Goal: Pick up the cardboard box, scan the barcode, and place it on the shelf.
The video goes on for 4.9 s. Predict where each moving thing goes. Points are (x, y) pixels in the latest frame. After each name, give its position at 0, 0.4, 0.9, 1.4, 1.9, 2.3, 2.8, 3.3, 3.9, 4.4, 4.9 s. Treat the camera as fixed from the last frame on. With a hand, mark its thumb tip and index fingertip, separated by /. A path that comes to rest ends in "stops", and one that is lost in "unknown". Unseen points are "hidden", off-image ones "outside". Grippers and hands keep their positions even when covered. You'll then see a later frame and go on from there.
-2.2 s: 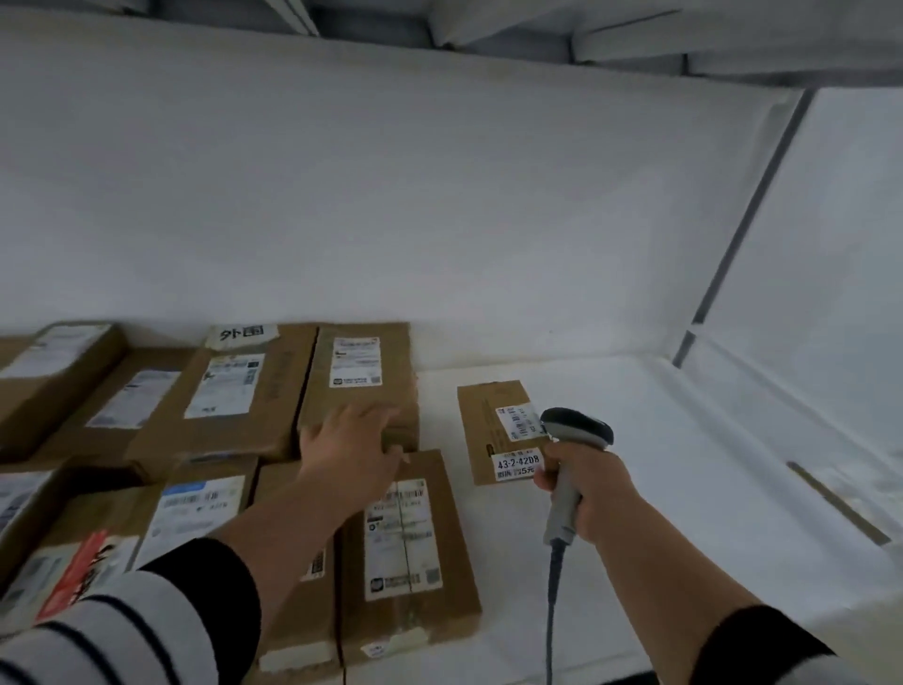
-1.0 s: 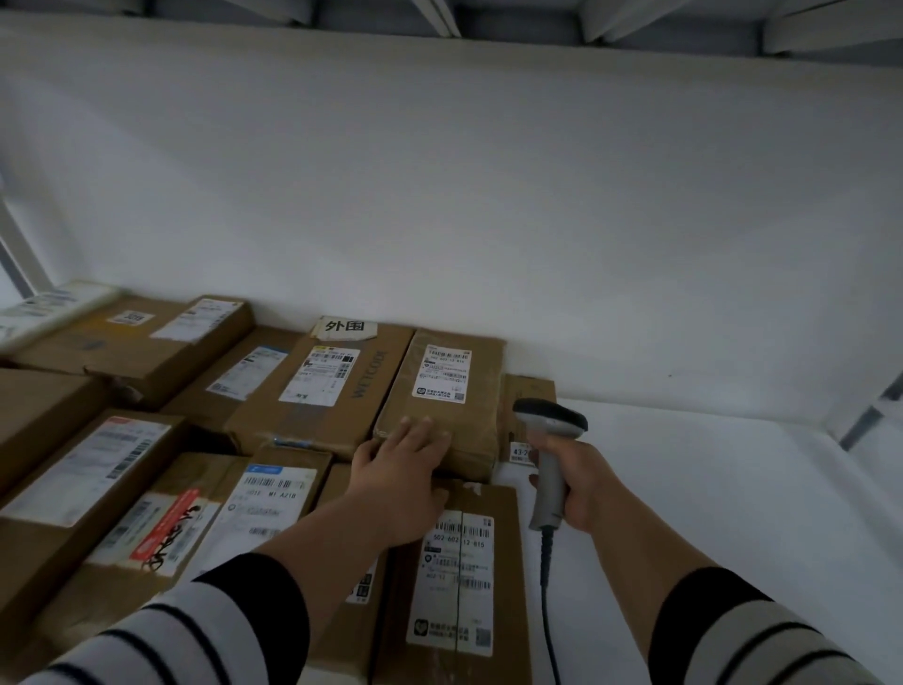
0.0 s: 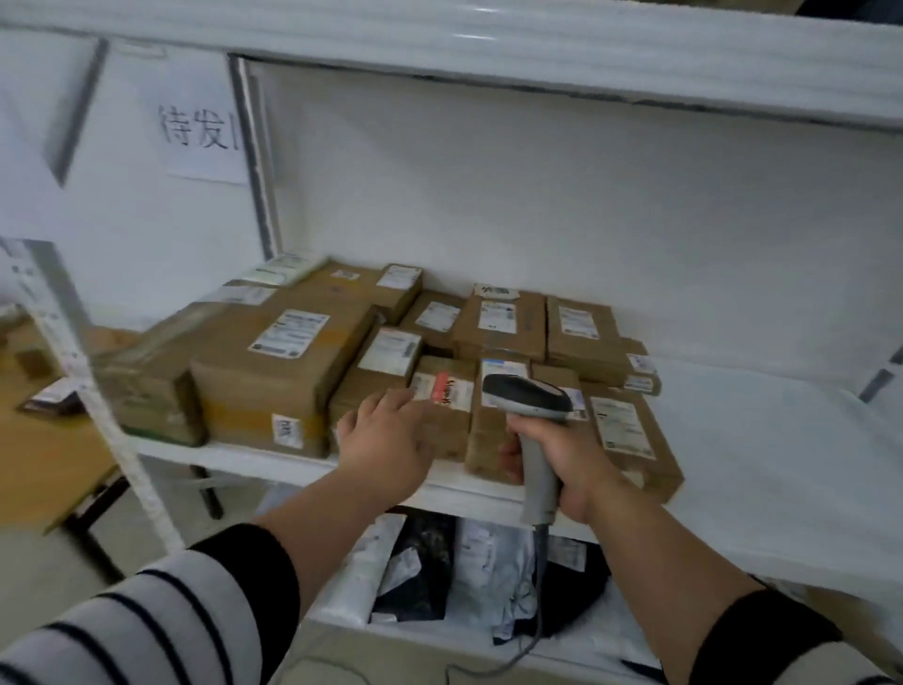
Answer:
gray handheld barcode scanner: (533, 438) (229, 465) outside outside outside outside outside outside outside outside outside
left hand: (429, 432)/(434, 393) (123, 477)/(123, 439) outside outside outside outside outside outside outside outside outside
right hand: (501, 419)/(500, 429) (184, 463)/(192, 480) outside outside outside outside outside outside outside outside outside

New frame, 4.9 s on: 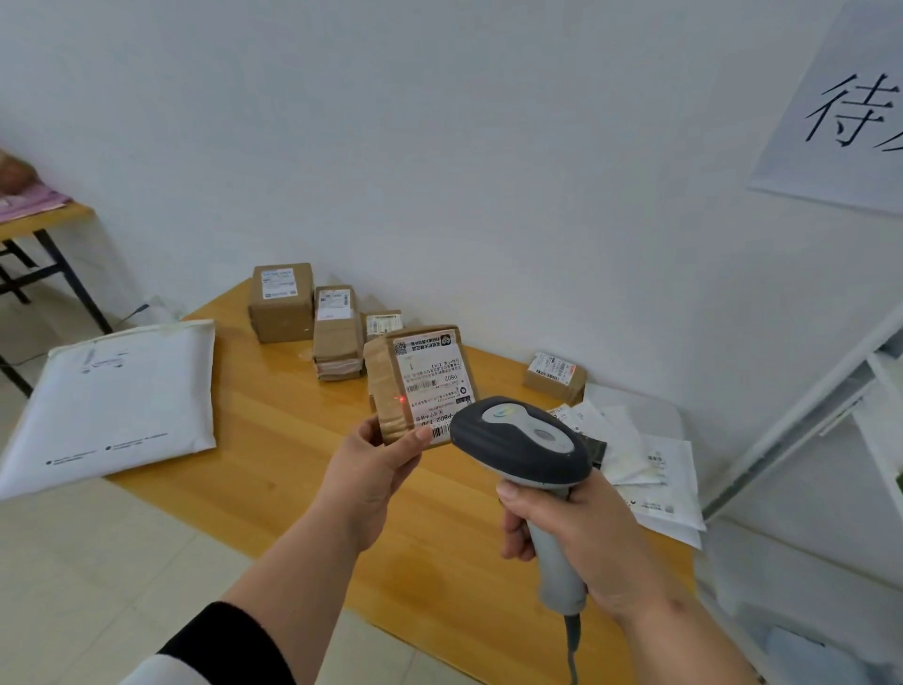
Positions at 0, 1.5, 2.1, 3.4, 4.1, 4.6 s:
gray handheld barcode scanner: (539, 487) (574, 542) outside hidden hidden hidden
small cardboard box labeled 5013: (420, 386) (447, 434) outside hidden hidden outside
left hand: (430, 434)/(411, 414) (442, 471)/(415, 445) (589, 678)/(588, 648) unknown
right hand: (496, 490)/(503, 520) (528, 538)/(541, 576) outside unknown

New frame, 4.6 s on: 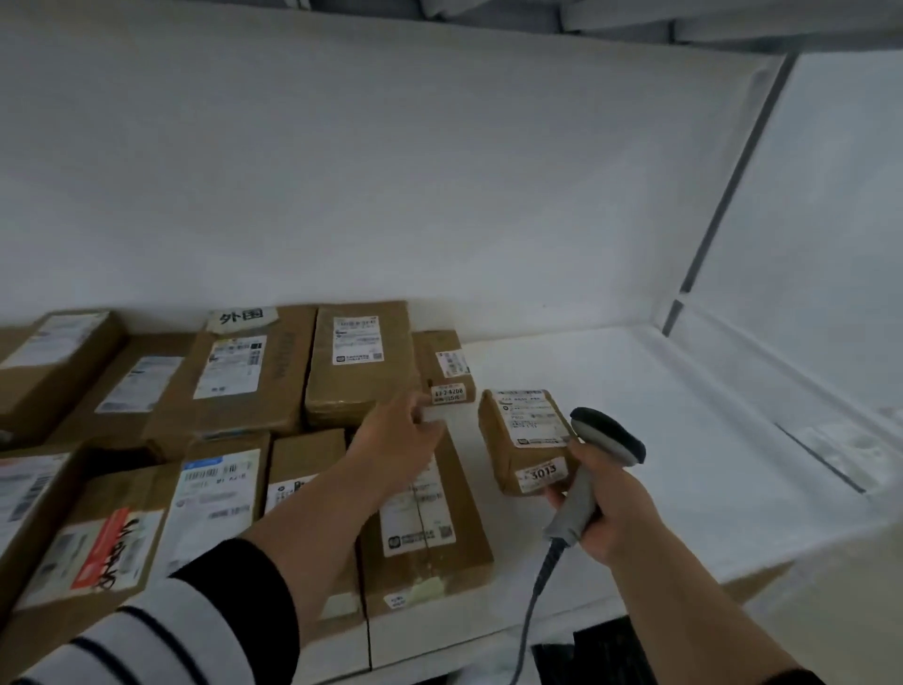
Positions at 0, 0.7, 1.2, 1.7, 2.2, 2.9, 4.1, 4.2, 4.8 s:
gray handheld barcode scanner: (593, 469) (526, 433) (533, 437) (506, 491) outside hidden outside outside outside
small cardboard box labeled 5013: (526, 441) (471, 414) (478, 416) (469, 431) (469, 431) hidden hidden hidden hidden
left hand: (443, 415)/(440, 396) (448, 501)/(444, 484) (442, 481)/(437, 453) (348, 544)/(359, 507) outside unknown
right hand: (561, 445)/(560, 440) (492, 416)/(499, 423) (503, 416)/(510, 424) (469, 473)/(474, 480) outside unknown

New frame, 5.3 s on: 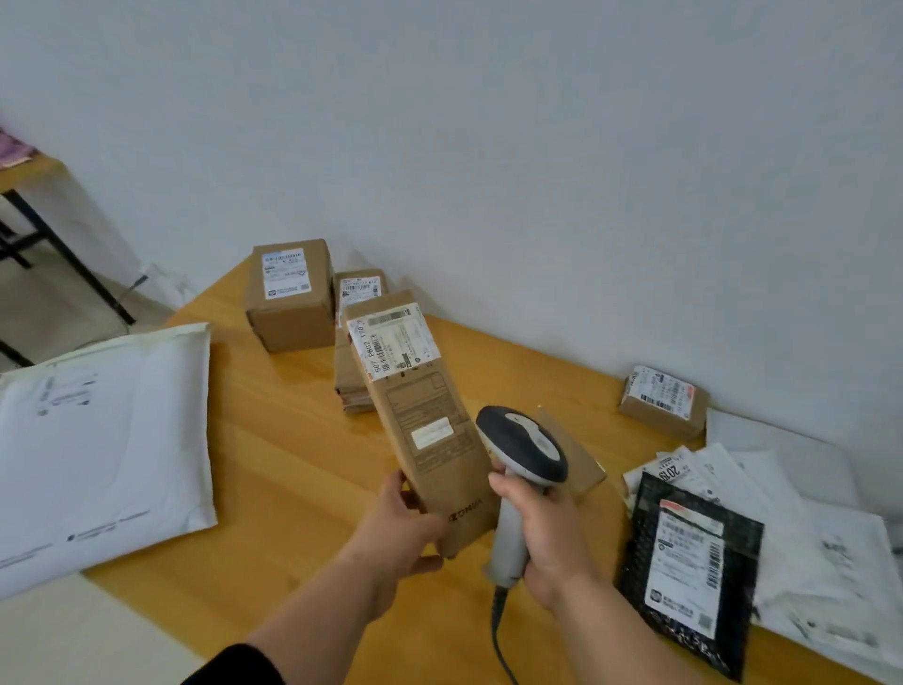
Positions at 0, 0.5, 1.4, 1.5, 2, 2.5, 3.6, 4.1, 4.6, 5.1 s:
gray handheld barcode scanner: (516, 483) outside hidden hidden hidden hidden hidden hidden hidden hidden
long narrow cardboard box: (423, 421) (442, 474) (668, 637) (706, 660) outside outside hidden hidden hidden hidden
left hand: (453, 520)/(428, 474) outside/(403, 606) outside outside outside outside unknown
right hand: (485, 477)/(489, 463) (508, 682)/outside unknown

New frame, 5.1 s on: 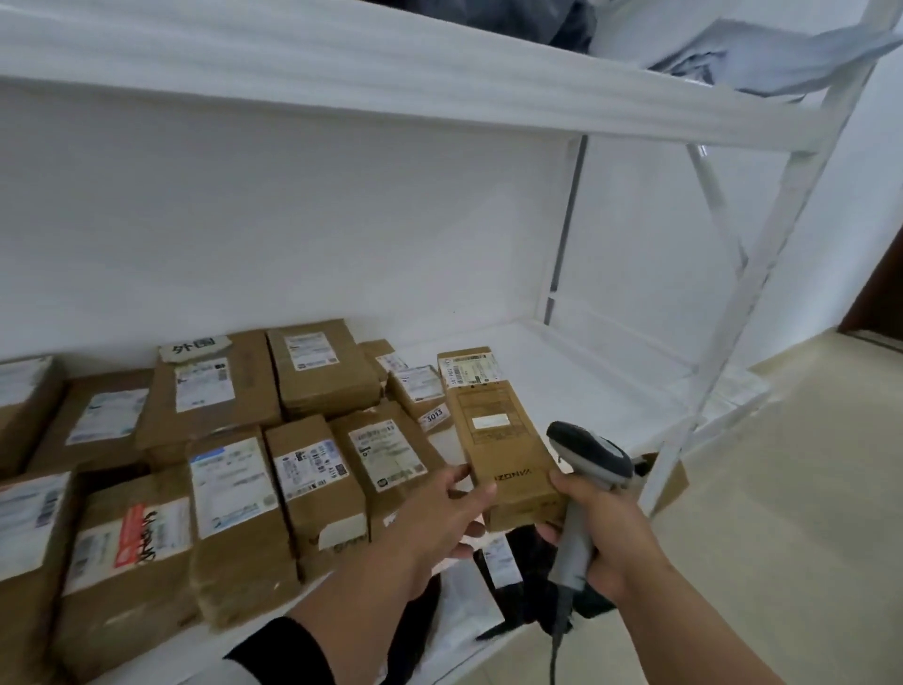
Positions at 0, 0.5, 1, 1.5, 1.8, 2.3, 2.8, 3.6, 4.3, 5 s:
gray handheld barcode scanner: (583, 491) (556, 387) (525, 360) (543, 347) (515, 352) (505, 345) (498, 344) (475, 337) (452, 342) (451, 339)
long narrow cardboard box: (497, 435) (499, 362) (471, 359) (475, 360) (470, 358) (464, 358) (475, 341) (458, 338) stops
left hand: (493, 478)/(475, 462) (450, 395)/(439, 385) (444, 379)/(436, 365) (441, 385)/(425, 372) (444, 383)/(427, 371) (443, 386)/(424, 376) (438, 390)/(427, 379) (438, 390)/(427, 380) (440, 388)/(431, 379) (433, 402)/(420, 376)
right hand: (547, 478)/(552, 465) (530, 377)/(534, 375) (502, 356)/(508, 360) (523, 346)/(523, 351) (498, 351)/(502, 358) (494, 343)/(497, 354) (481, 340)/(489, 340) (464, 333)/(466, 343) (439, 337)/(446, 340) (439, 340)/(437, 343)

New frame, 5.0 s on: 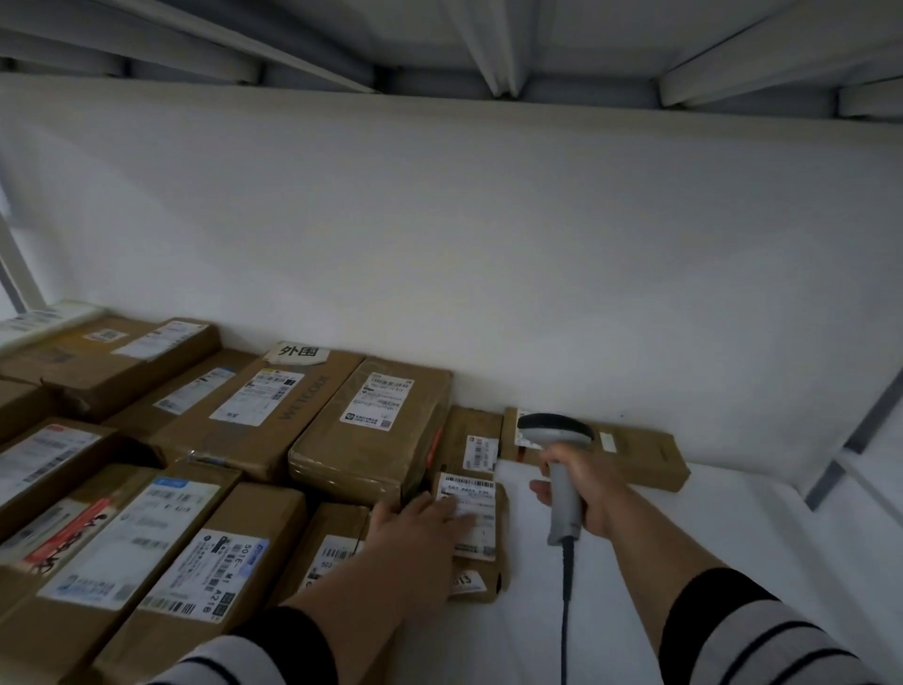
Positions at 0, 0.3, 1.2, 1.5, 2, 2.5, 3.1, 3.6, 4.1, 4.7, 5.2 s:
gray handheld barcode scanner: (560, 466) (559, 518) outside outside outside outside outside outside outside outside outside
left hand: (462, 559)/(474, 503) (448, 567)/(466, 497) outside outside outside outside outside outside outside outside outside
right hand: (535, 460)/(538, 461) (528, 512)/(527, 519) outside outside outside outside outside outside outside outside outside

